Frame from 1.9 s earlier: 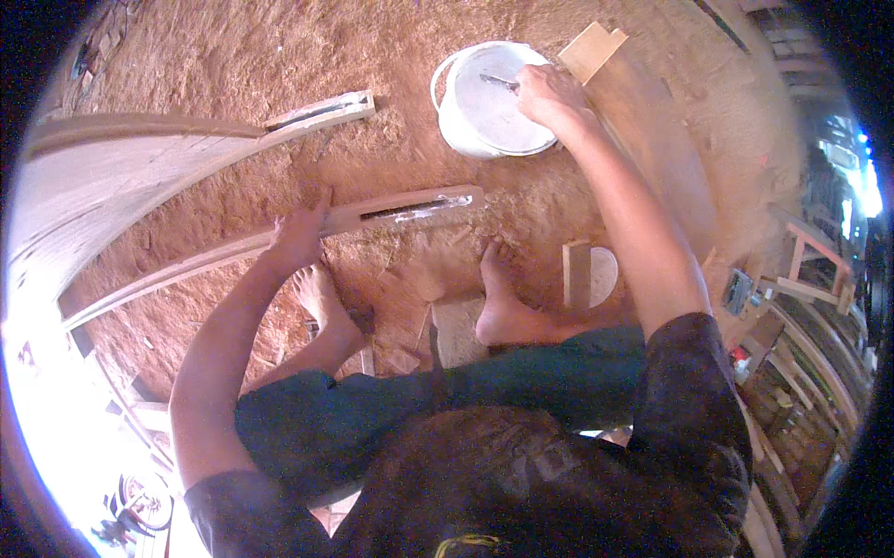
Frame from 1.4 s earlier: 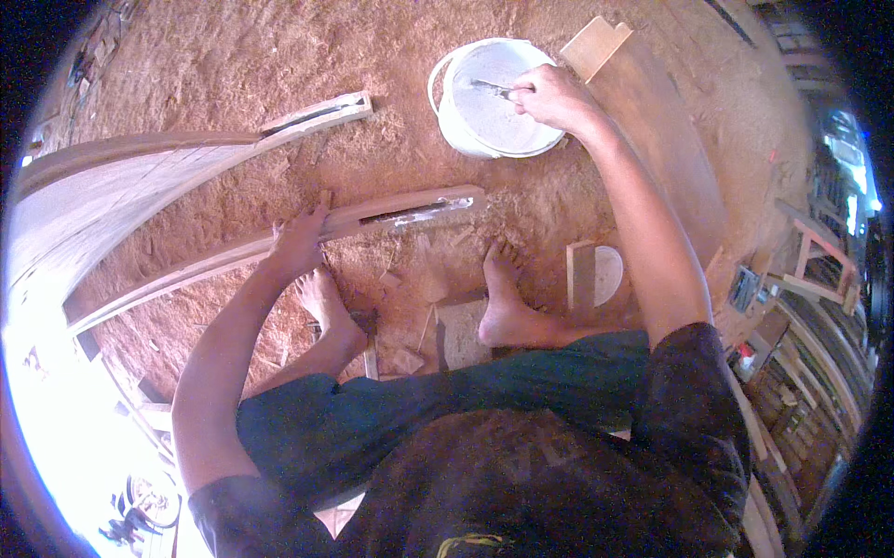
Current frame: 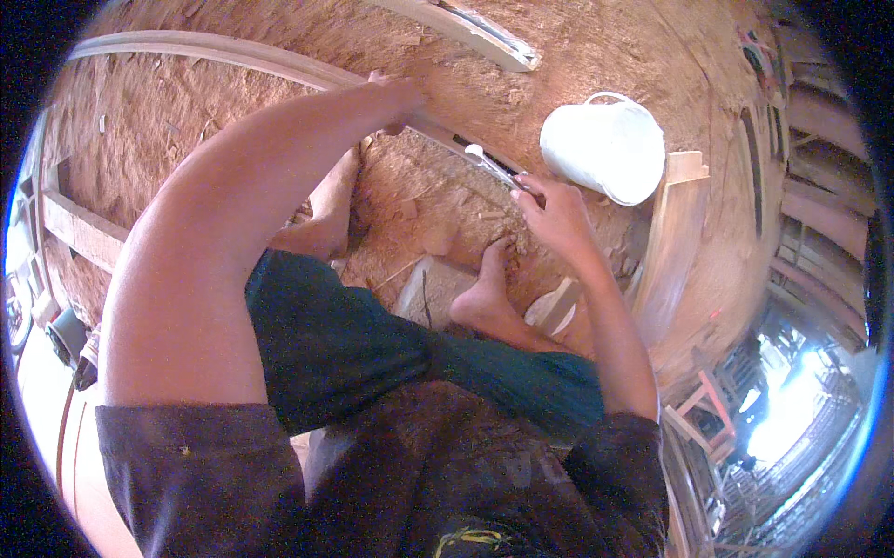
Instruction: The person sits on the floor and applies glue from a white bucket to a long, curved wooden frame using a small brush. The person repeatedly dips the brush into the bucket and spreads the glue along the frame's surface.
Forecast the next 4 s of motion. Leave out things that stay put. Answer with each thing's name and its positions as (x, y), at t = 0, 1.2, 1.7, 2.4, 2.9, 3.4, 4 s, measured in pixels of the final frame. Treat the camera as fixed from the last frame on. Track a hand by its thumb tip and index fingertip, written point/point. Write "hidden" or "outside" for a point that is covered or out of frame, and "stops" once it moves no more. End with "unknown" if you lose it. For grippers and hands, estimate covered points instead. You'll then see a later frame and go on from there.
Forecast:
small flat glue applicator: (500, 172) (488, 160) (483, 158) (534, 191) (651, 180) (589, 123) (652, 187)
long slotted wooden rail: (319, 74) (330, 76) (330, 75) (328, 75) (305, 81) (286, 81) (290, 85)
left hand: (389, 128)/(410, 117) (395, 129)/(416, 121) (396, 129)/(416, 119) (405, 128)/(419, 120) (377, 112)/(413, 88) (346, 122)/(397, 93) (370, 112)/(412, 91)
right hand: (516, 194)/(520, 177) (509, 180)/(514, 183) (505, 177)/(511, 181) (540, 209)/(547, 208) (644, 187)/(646, 173) (604, 136)/(600, 137) (642, 199)/(647, 179)

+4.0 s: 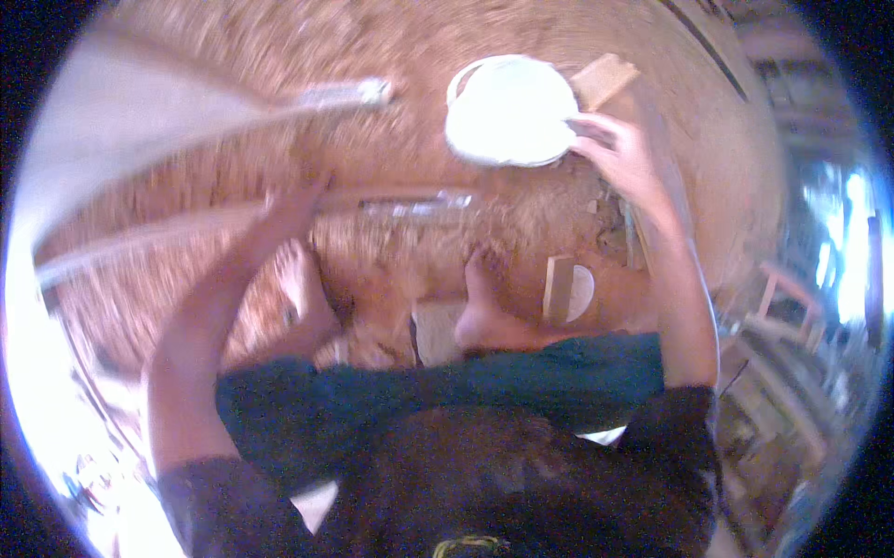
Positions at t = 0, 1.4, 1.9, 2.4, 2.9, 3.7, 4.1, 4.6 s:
small flat glue applicator: (580, 128) (480, 201) (478, 199) (463, 200) (447, 220) (466, 208) (456, 194) (462, 201)
long slotted wooden rail: (240, 218) (270, 194) (269, 196) (261, 201) (255, 216) (261, 199) (267, 192) (268, 196)
left hand: (316, 203)/(337, 167) (336, 213)/(353, 188) (341, 213)/(361, 182) (334, 212)/(350, 181) (322, 227)/(332, 201) (332, 218)/(352, 191) (340, 211)/(346, 194) (341, 213)/(359, 184)
right hand: (575, 147)/(572, 123) (487, 213)/(493, 204) (488, 204)/(496, 202) (471, 210)/(484, 209) (449, 229)/(461, 230) (470, 224)/(479, 226) (465, 197)/(472, 196) (473, 212)/(475, 203)

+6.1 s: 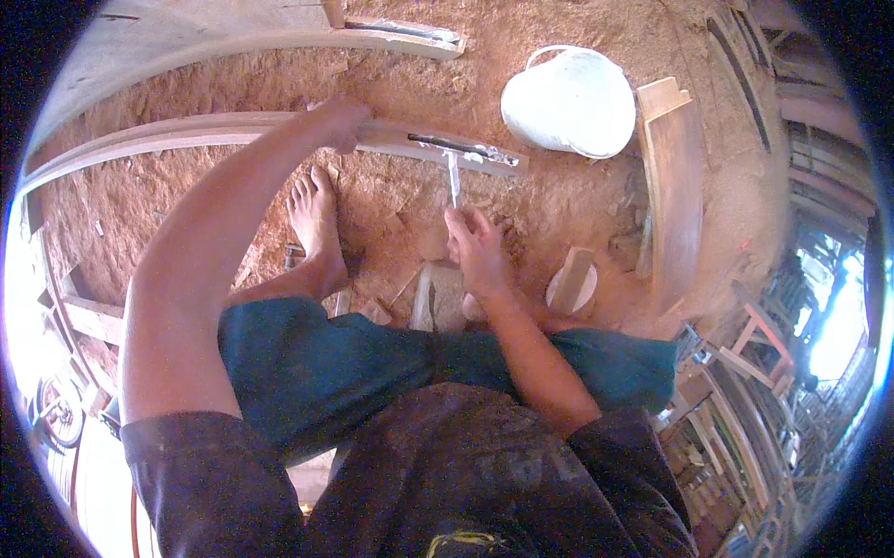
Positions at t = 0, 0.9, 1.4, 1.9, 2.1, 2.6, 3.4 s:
small flat glue applicator: (454, 186) (484, 192) (469, 190) (440, 183) (481, 181) (488, 177) (505, 170)
long slotted wooden rail: (258, 127) (258, 130) (259, 132) (262, 133) (268, 132) (277, 131) (284, 127)
left hand: (337, 150)/(347, 136) (335, 152)/(348, 139) (336, 155)/(358, 131) (344, 153)/(359, 132) (352, 154)/(369, 130) (363, 162)/(369, 149) (363, 159)/(391, 141)
right hand: (448, 220)/(448, 212) (476, 220)/(462, 224) (452, 220)/(457, 212) (438, 218)/(437, 209) (484, 213)/(490, 201) (501, 199)/(506, 187) (517, 178)/(528, 181)

